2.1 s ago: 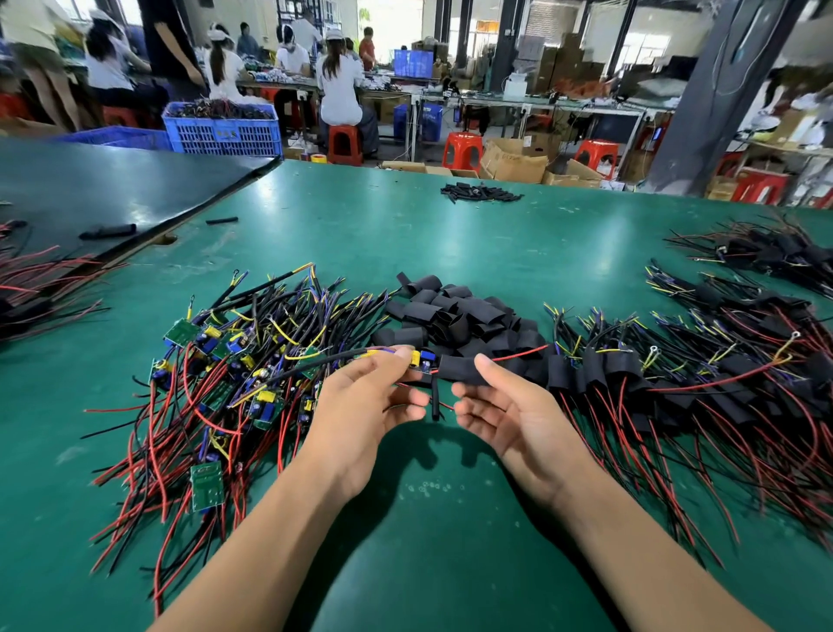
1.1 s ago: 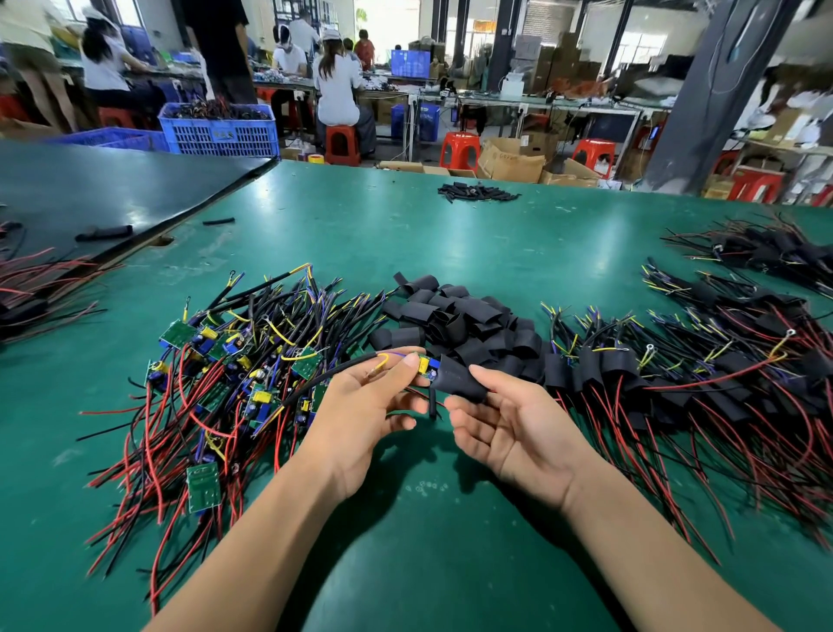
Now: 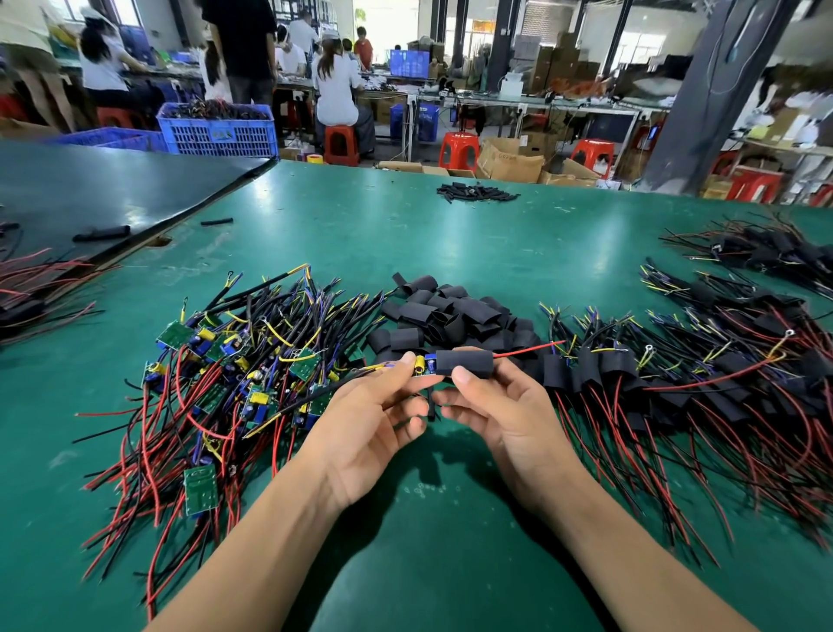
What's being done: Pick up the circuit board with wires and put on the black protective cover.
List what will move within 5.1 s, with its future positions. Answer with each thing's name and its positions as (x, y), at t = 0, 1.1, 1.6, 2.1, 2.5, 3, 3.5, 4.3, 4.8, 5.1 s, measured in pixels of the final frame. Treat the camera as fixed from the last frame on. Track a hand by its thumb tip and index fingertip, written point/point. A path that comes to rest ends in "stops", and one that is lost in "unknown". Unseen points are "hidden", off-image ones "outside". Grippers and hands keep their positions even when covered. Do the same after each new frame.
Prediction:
circuit board with wires: (426, 364) (428, 371) (435, 373) (439, 371) (440, 378) (594, 331) hidden hidden hidden hidden
black protective sleeve: (465, 364) (453, 370) (447, 374) (451, 373) (448, 380) (594, 334) hidden hidden hidden hidden
circuit board with wires: (319, 401) (319, 401) (319, 401) (319, 401) (319, 401) (319, 401) (319, 401) (319, 401) (360, 386) (383, 378)
left hand: (418, 357)/(440, 380) (414, 356)/(421, 363) (424, 359)/(429, 366) (426, 362)/(433, 362) (432, 365)/(434, 372) (446, 381)/(440, 390) (432, 401)/(439, 405) (379, 414)/(407, 383) (354, 398)/(371, 367) (390, 377)/(387, 364)
right hand: (450, 374)/(450, 357) (442, 389)/(448, 356) (437, 393)/(442, 358) (439, 386)/(440, 364) (453, 377)/(446, 396) (601, 320)/(554, 322) (465, 372)/(452, 382) (436, 403)/(428, 412) (437, 405)/(427, 412) (433, 397)/(425, 407)

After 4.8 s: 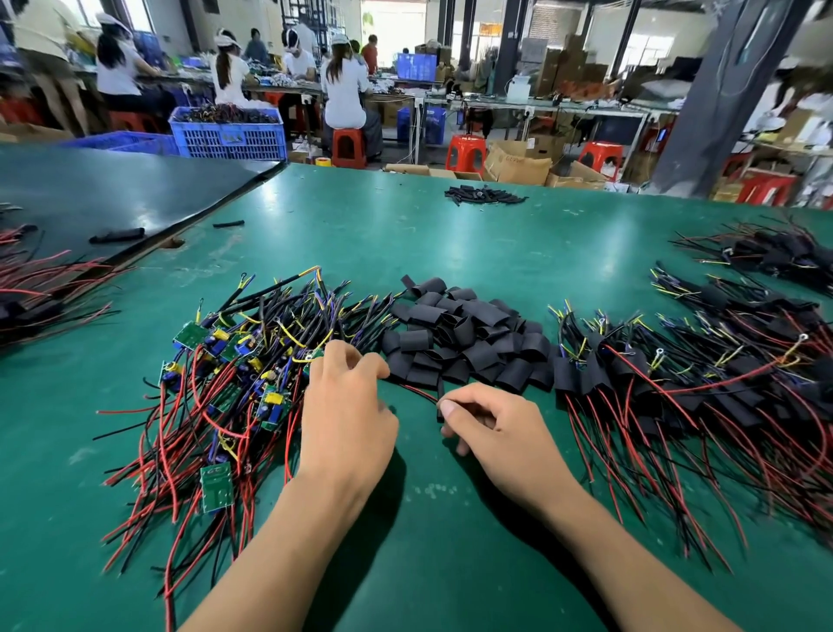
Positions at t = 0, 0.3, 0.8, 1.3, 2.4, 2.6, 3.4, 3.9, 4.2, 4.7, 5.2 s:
circuit board with wires: (374, 386) (395, 380) (414, 380) (419, 371) (378, 362) (370, 360) (345, 356) (342, 353) (338, 350) (331, 349) (344, 354)
black protective sleeve: hidden hidden (517, 372) (517, 372) (517, 372) (513, 392) (483, 418) (481, 422) (486, 411) (499, 380) (510, 366)
left hand: (365, 399)/(381, 369) (401, 378)/(398, 365) (416, 370)/(399, 360) (421, 366)/(428, 353) (394, 370)/(377, 350) (386, 369)/(373, 347) (363, 364)/(343, 337) (358, 361)/(340, 336) (355, 359)/(336, 334) (350, 355)/(329, 333) (360, 360)/(342, 337)
right hand: (447, 407)/(438, 414) (443, 398)/(435, 408) (435, 421)/(427, 390) (456, 402)/(447, 393) (516, 401)/(522, 354) (497, 395)/(505, 373) (468, 431)/(482, 408) (462, 434)/(474, 403) (469, 413)/(479, 404) (490, 388)/(490, 377) (501, 371)/(501, 355)

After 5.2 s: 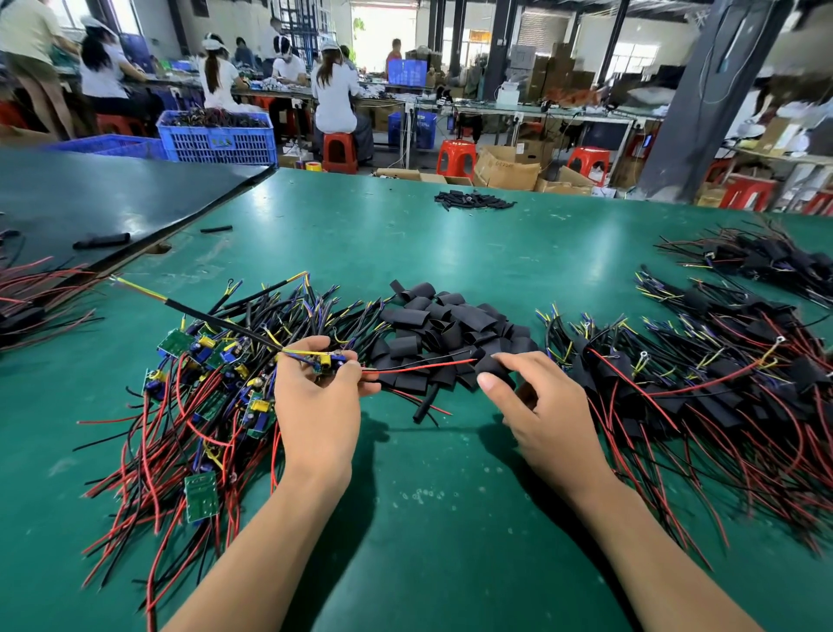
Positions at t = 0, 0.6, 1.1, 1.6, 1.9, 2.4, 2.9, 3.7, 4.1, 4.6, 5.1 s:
circuit board with wires: (328, 361) (341, 362) (402, 383) (421, 387) (423, 385) (427, 389) (436, 398) (433, 383) (418, 366) (436, 390) (441, 388)
black protective sleeve: (492, 371) (473, 393) (453, 410) (452, 405) (453, 406) (455, 400) (453, 402) (439, 383) (422, 366) (441, 390) (445, 388)
left hand: (346, 366)/(328, 344) (359, 370)/(347, 344) (398, 355)/(417, 356) (413, 366)/(433, 362) (409, 376)/(419, 380) (411, 387)/(420, 379) (424, 393)/(425, 392) (416, 382)/(409, 370) (406, 377)/(394, 359) (424, 386)/(430, 389) (426, 385)/(431, 382)
right hand: (486, 376)/(487, 359) (462, 405)/(470, 383) (444, 419)/(453, 408) (438, 417)/(443, 396) (442, 416)/(447, 399) (445, 410)/(451, 393) (440, 413)/(443, 393) (450, 405)/(458, 365) (435, 384)/(436, 420) (445, 376)/(427, 421) (454, 377)/(429, 412)

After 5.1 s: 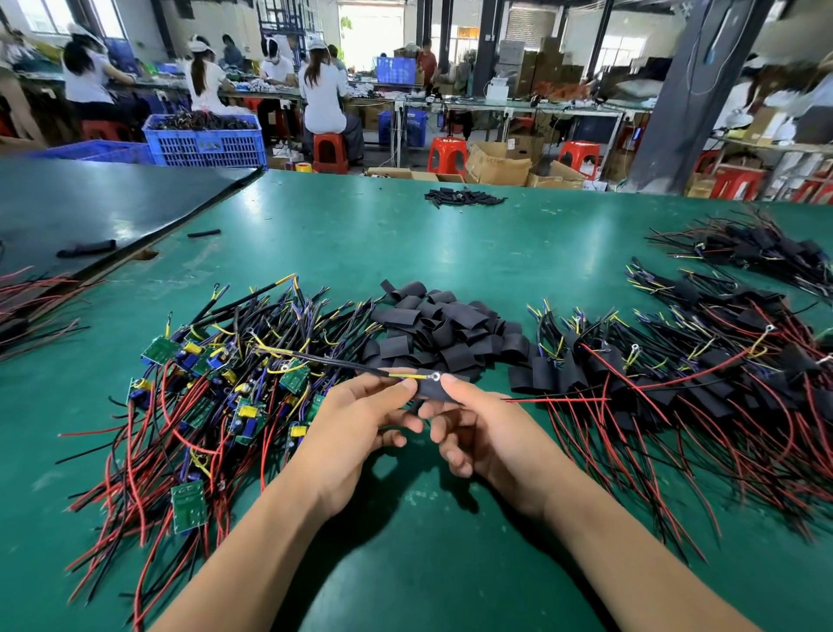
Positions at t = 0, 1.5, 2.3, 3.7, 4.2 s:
circuit board with wires: (431, 388) (648, 370) stops
black protective sleeve: (435, 388) (648, 370) stops
circuit board with wires: (315, 407) (315, 407) hidden (418, 376) (395, 372)
left hand: (416, 386)/(422, 382) (399, 402)/(396, 370) (344, 412)/(352, 410) (416, 385)/(406, 380) (388, 379)/(380, 363)
right hand: (443, 377)/(420, 412) (462, 384)/(448, 383) (464, 385)/(448, 385) (446, 379)/(431, 377) (528, 360)/(529, 341)

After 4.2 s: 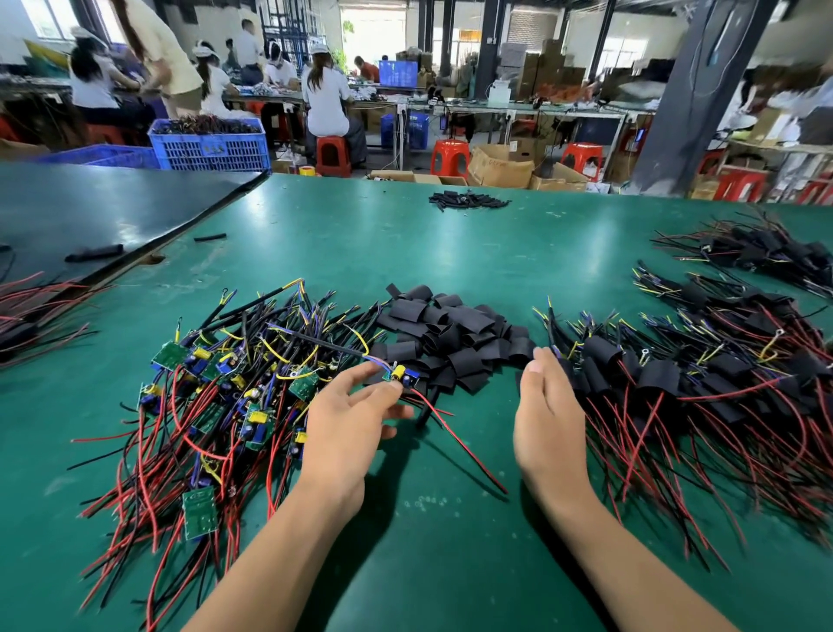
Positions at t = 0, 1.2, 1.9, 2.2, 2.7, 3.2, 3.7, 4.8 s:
circuit board with wires: (404, 377) (410, 391) (414, 387) (415, 387) (405, 399) (414, 391) (402, 388) (372, 354)
black protective sleeve: hidden hidden (484, 400) (478, 383) (446, 399) (483, 371) (511, 362) (523, 361)
left hand: (397, 384)/(389, 368) (404, 395)/(398, 386) (408, 395)/(398, 382) (412, 393)/(412, 369) (434, 403)/(421, 387) (431, 390)/(431, 357) (417, 387)/(398, 381) (369, 354)/(358, 354)
right hand: (537, 365)/(537, 345) (465, 406)/(471, 369) (479, 413)/(484, 384) (479, 392)/(470, 365) (439, 423)/(431, 382) (478, 372)/(475, 363) (501, 361)/(501, 368) (524, 349)/(525, 362)

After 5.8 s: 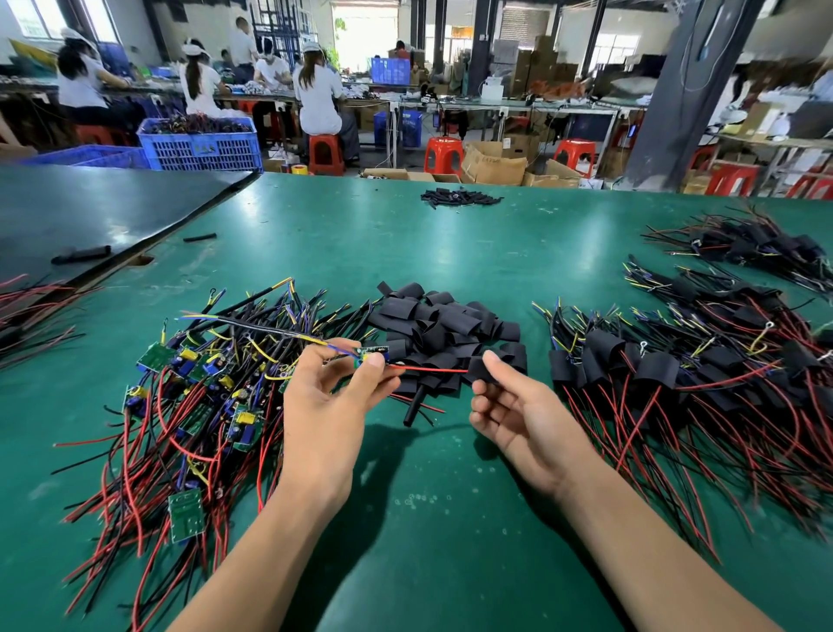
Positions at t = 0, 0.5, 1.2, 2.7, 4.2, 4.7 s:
circuit board with wires: (372, 356) (420, 376) (430, 393) (413, 381) (418, 378) (421, 374)
black protective sleeve: (484, 369) (449, 381) (454, 399) (438, 378) (440, 376) (443, 372)
left hand: (375, 357)/(362, 355) (403, 371)/(407, 369) (415, 383)/(420, 379) (402, 366)/(415, 388) (421, 391)/(414, 388) (422, 388)/(418, 374)
right hand: (478, 359)/(473, 373) (449, 371)/(436, 388) (446, 392)/(436, 413) (443, 382)/(442, 374) (456, 375)/(444, 382) (460, 364)/(438, 360)

